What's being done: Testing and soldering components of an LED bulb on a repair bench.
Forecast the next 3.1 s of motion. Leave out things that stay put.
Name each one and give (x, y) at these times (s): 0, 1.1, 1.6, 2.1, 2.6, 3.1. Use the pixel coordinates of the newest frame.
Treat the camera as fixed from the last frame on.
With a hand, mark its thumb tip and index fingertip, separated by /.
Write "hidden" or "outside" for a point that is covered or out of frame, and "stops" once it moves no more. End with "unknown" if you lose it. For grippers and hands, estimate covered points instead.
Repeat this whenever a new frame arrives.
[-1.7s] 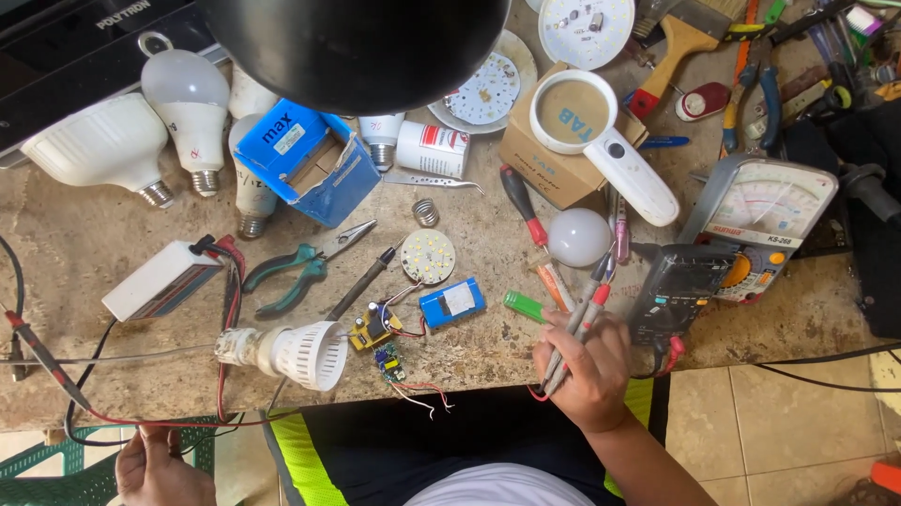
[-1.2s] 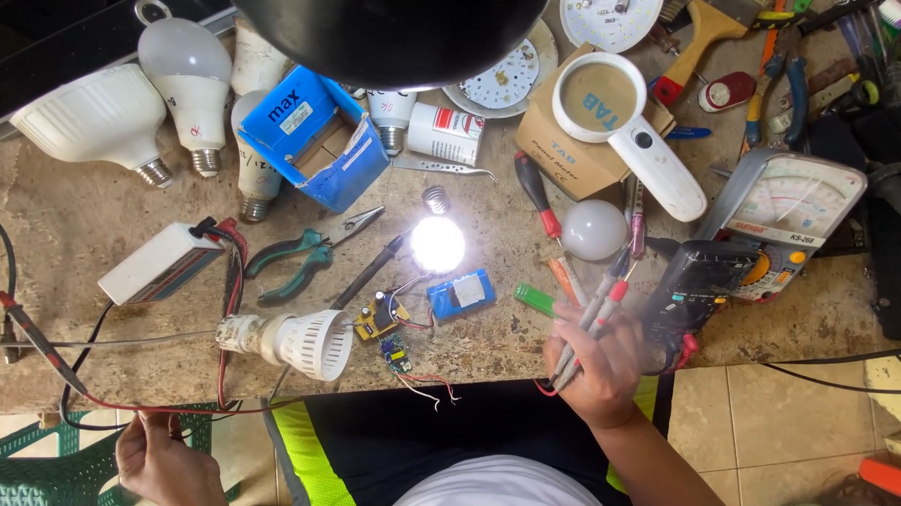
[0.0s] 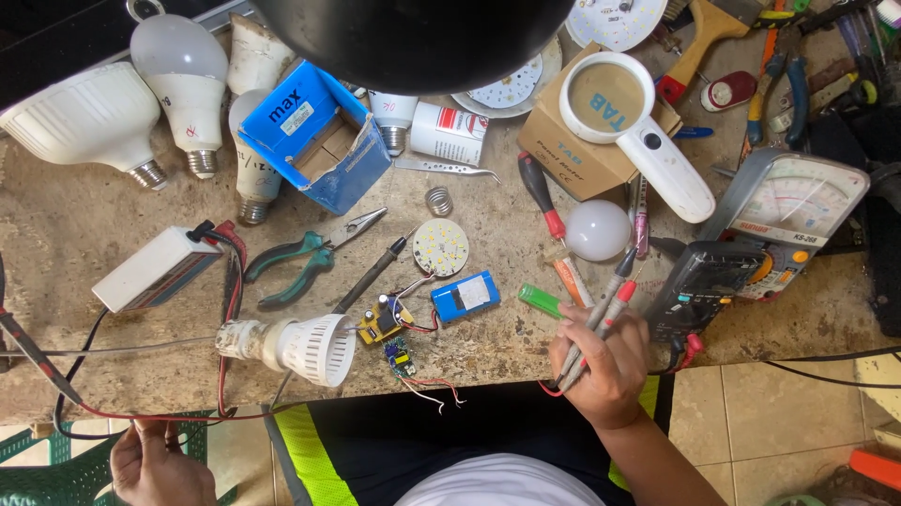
pair of grey multimeter probes: (597, 319) (596, 325) (596, 332) (590, 338) (596, 339) (595, 343)
black power plug with cord: hidden (140, 417) (137, 441) hidden hidden hidden
left hand: (140, 416)/(142, 427) (146, 413)/(148, 422) (149, 454)/(128, 461) (279, 436)/(247, 426) (287, 426)/(256, 410) (290, 423)/(258, 414)

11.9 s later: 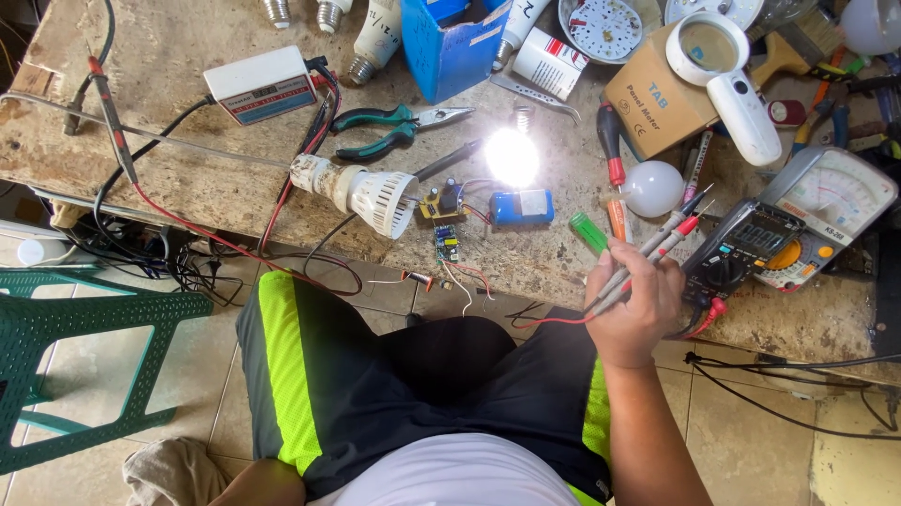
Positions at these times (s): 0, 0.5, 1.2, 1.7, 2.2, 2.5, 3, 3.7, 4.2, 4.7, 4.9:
pair of grey multimeter probes: (643, 263) (665, 254) (877, 266) outside (887, 295) (665, 286) (579, 299) (664, 281) (653, 277) (575, 285) (576, 289)
black power plug with cord: hidden hidden hidden hidden hidden hidden hidden (168, 230) (173, 248) (331, 361) (333, 364)
right hand: (608, 252)/(610, 250) (609, 252)/(613, 250) (607, 260)/(616, 252) (611, 260)/(620, 248) (607, 259)/(617, 246) (596, 261)/(608, 246) (605, 254)/(607, 243) (605, 254)/(613, 240) (603, 252)/(611, 240) (610, 246)/(591, 213) (593, 247)/(588, 218)

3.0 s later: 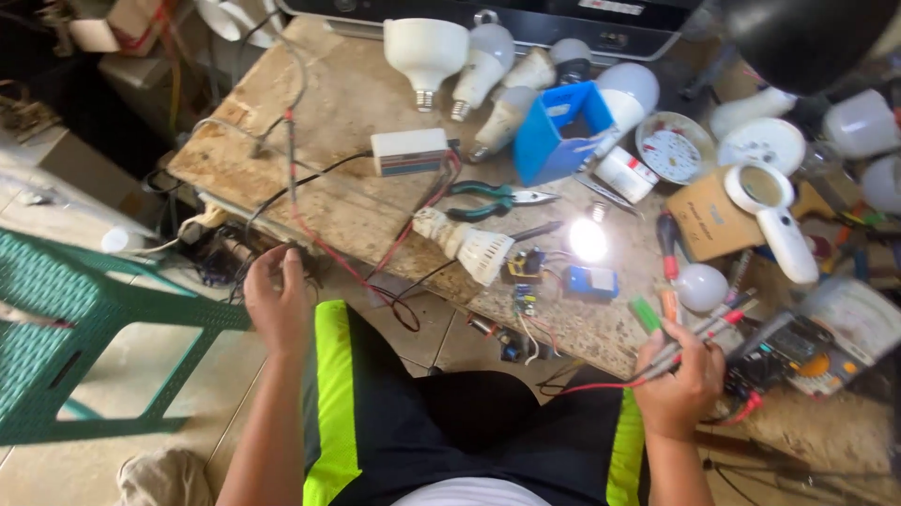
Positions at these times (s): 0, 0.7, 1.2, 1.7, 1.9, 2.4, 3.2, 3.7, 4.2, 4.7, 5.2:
pair of grey multimeter probes: (690, 344) (696, 340) (693, 330) (642, 329) (640, 329) (646, 323) stops
black power plug with cord: hidden (292, 245) (295, 260) (392, 388) (400, 390) hidden hidden hidden hidden hidden hidden
small LED driver board with red and white wires: (525, 299) (525, 299) (525, 299) (525, 299) (525, 299) (525, 299) (548, 279) (517, 294) hidden hidden hidden
yellow circuit board with green underside: (524, 266) (524, 266) (524, 266) (524, 266) (524, 266) (524, 266) (530, 267) (533, 259) (532, 260) (550, 250) (529, 260)
blue battery pack: (591, 281) (591, 281) (591, 281) (591, 281) (591, 281) (591, 281) (591, 281) (591, 281) (583, 281) (575, 271) (567, 261)
left hand: (284, 255)/(281, 251) (299, 250)/(291, 249) (295, 279)/(298, 281) (406, 394)/(394, 373) (405, 383)/(394, 364) (493, 289)/(499, 281) (506, 273)/(520, 266) (516, 270)/(524, 247) (519, 277)/(522, 247) (539, 283)/(530, 238) (513, 275)/(521, 238)
right hand: (663, 333)/(666, 324) (662, 333)/(671, 323) (660, 332)/(668, 322) (666, 327)/(653, 297) (652, 325)/(651, 301) (522, 342)/(539, 314) (581, 308)/(582, 303) (508, 338)/(508, 331) (564, 292)/(565, 279) (554, 280)/(569, 252) (531, 286)/(556, 253)

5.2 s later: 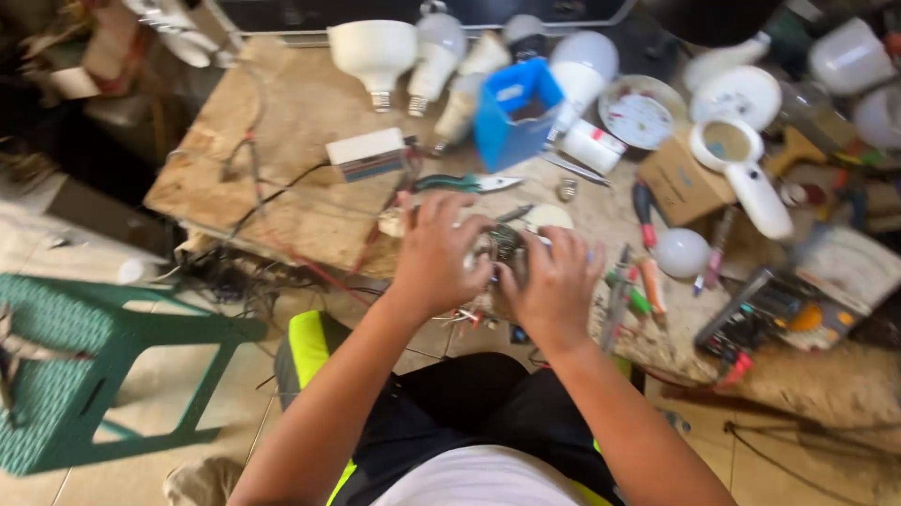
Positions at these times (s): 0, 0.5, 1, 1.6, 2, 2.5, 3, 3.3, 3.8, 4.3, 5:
small LED driver board with red and white wires: hidden (497, 277) (489, 289) (480, 291) (484, 300) stops
blue battery pack: (542, 240) hidden hidden (542, 251) (564, 265) stops
black soldering iron: outside outside outside outside outside outside (797, 317) (664, 306) (596, 295) stops
left hand: (483, 262)/(486, 224) (496, 274)/(494, 263) (501, 271)/(487, 276) (487, 276)/(483, 273) (497, 278)/(492, 274) (497, 287)/(486, 280) (491, 285)/(479, 281) (488, 277)/(479, 279) (484, 275)/(480, 286) stops
right hand: (505, 270)/(524, 235) (508, 261)/(525, 237) (522, 266)/(522, 242) (540, 268)/(522, 250) (713, 350)/(722, 343) outside unknown

